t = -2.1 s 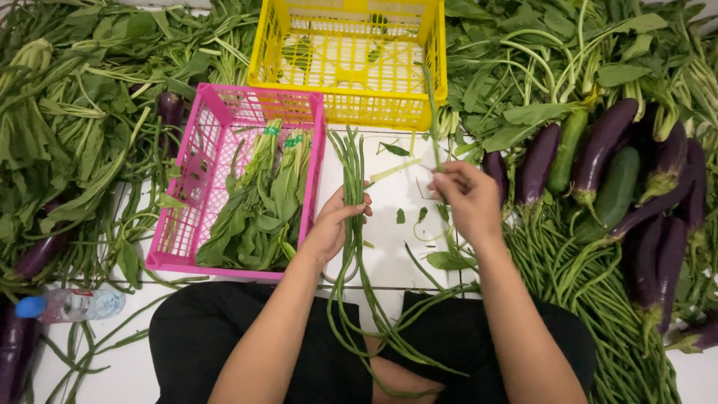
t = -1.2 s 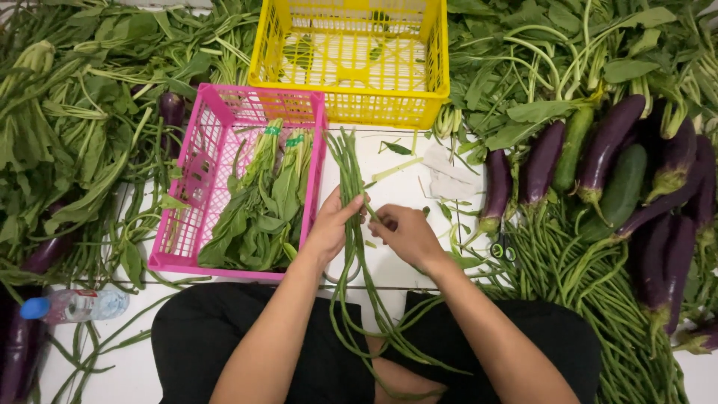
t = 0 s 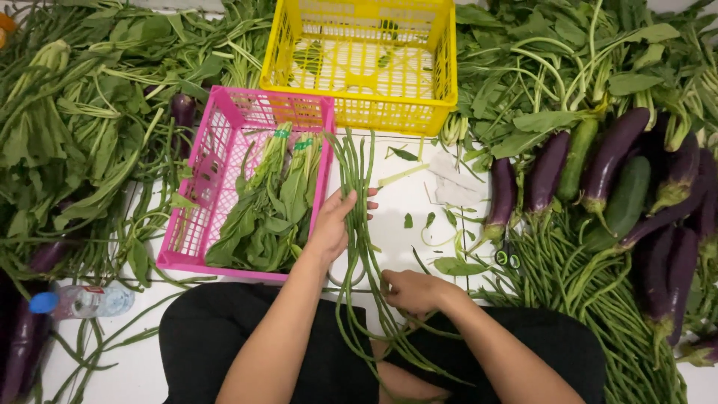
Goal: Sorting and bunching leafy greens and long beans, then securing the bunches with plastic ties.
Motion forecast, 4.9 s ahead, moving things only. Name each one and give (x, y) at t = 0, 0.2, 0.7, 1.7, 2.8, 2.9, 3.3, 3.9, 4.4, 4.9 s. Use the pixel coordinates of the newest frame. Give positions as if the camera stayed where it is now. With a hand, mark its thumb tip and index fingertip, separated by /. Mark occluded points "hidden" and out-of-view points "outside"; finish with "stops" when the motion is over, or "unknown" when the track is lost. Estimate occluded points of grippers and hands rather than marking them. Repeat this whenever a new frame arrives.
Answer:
left hand: (352, 192)/(362, 187) (354, 192)/(363, 187) (356, 192)/(367, 188) (364, 200)/(365, 190) (366, 198)/(370, 189) (366, 197)/(370, 190) (369, 198)/(371, 190) (369, 201)/(373, 188) (378, 206)/(377, 193) (368, 200)/(377, 191)
right hand: (393, 299)/(387, 284) (392, 301)/(386, 285) (377, 308)/(384, 298) (507, 227)/(509, 216) (540, 244)/(551, 232) (545, 249)/(558, 237) (556, 239)/(555, 241) (543, 257)/(544, 248) (576, 209)/(576, 206) (542, 270)/(538, 262)

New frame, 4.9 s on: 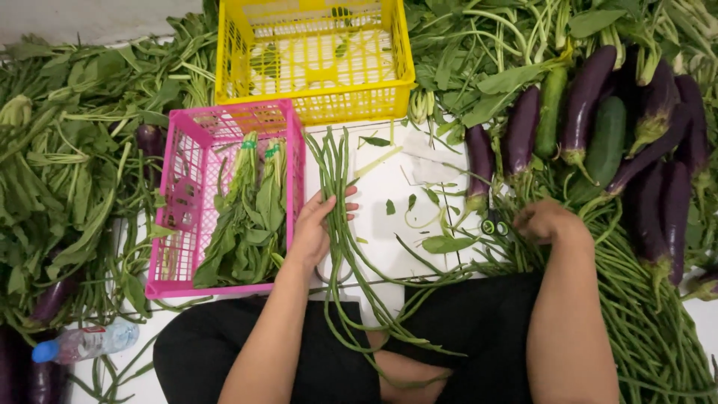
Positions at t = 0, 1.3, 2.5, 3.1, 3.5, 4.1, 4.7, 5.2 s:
single long bean: hidden (485, 216) (360, 253) hidden hidden hidden hidden hidden
left hand: (332, 197)/(340, 186) (333, 197)/(340, 186) (309, 190)/(315, 177) (325, 195)/(331, 185) (325, 194)/(334, 185) stops
right hand: (523, 233)/(519, 225) (473, 228)/(477, 221) (362, 310)/(367, 305) (351, 265)/(361, 255) (331, 239)/(342, 235) (336, 235)/(346, 231) (393, 212)/(394, 205) (530, 188)/(542, 185)

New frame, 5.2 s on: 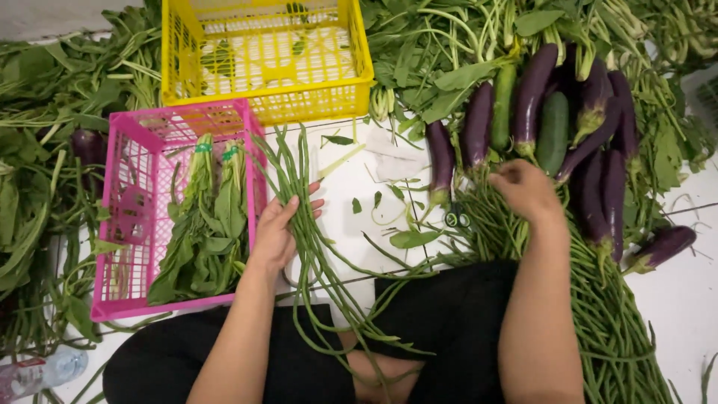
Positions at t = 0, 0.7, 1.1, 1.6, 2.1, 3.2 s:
single long bean: hidden hidden hidden (485, 212) (426, 198) (319, 244)
right hand: (488, 180)/(499, 177) (502, 210)/(513, 212) (507, 224)/(511, 221) (481, 215)/(483, 208) (413, 186)/(412, 177) (315, 223)/(319, 216)

